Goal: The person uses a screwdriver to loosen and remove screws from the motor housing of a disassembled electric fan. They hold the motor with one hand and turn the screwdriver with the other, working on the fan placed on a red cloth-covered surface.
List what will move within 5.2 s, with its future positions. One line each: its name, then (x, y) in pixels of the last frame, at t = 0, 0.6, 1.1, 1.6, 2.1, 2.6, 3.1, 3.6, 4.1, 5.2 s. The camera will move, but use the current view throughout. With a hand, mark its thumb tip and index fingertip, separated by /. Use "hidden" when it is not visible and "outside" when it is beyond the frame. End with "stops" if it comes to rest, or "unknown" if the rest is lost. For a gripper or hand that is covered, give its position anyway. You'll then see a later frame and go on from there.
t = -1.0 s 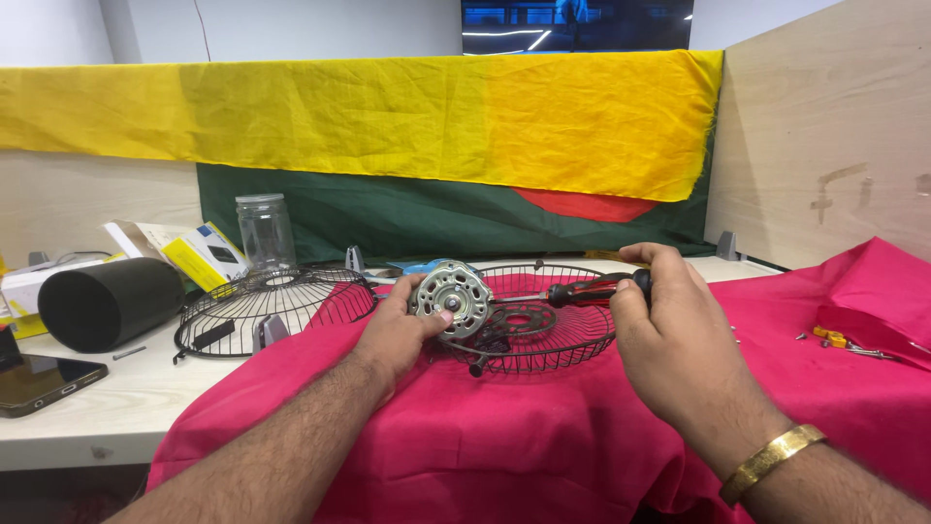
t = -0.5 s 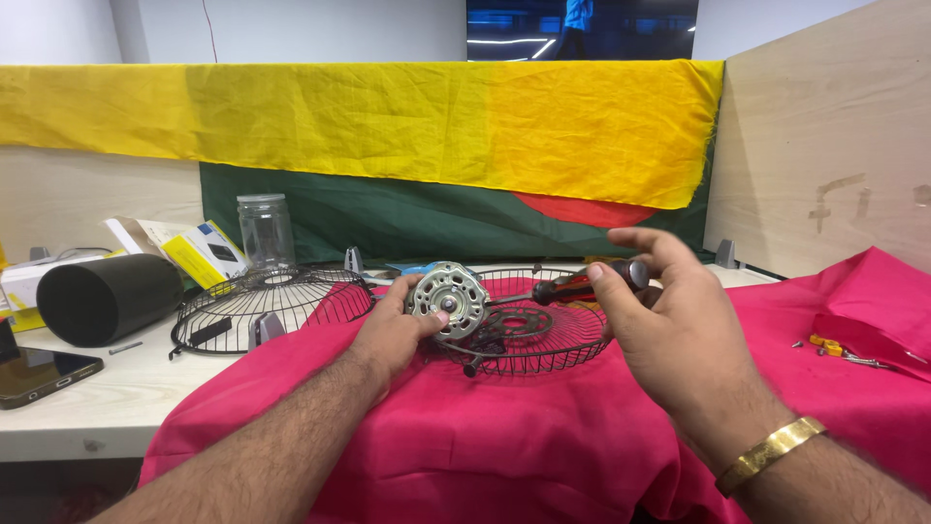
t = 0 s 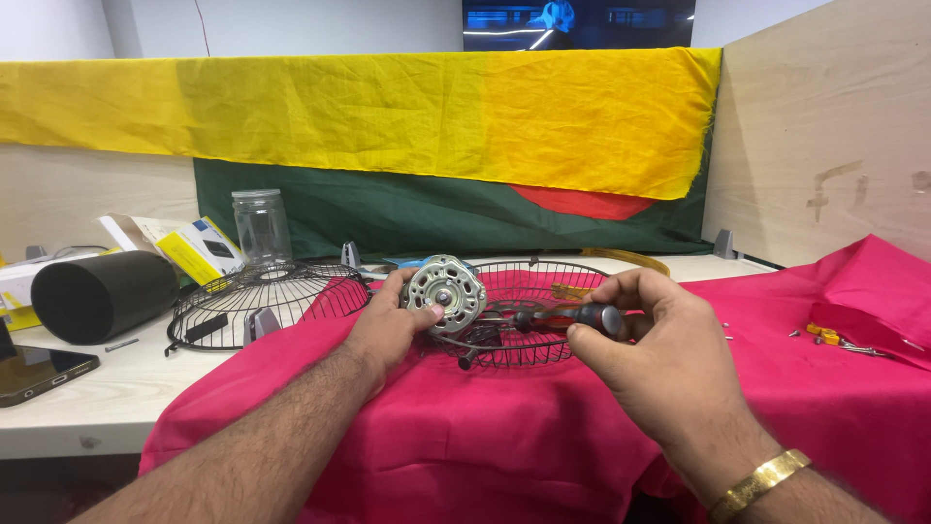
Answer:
black and red screwdriver: (550, 317) (556, 330) (575, 319) (557, 309) (552, 311) (547, 325) (548, 335) (552, 333) (536, 338) (538, 315)
right hand: (570, 326)/(594, 311) (574, 338)/(579, 346) (606, 335)/(615, 322) (579, 327)/(590, 311) (574, 324)/(581, 314) (569, 343)/(574, 314) (569, 360)/(584, 328) (568, 344)/(582, 338) (547, 346)/(564, 354) (547, 327)/(558, 318)

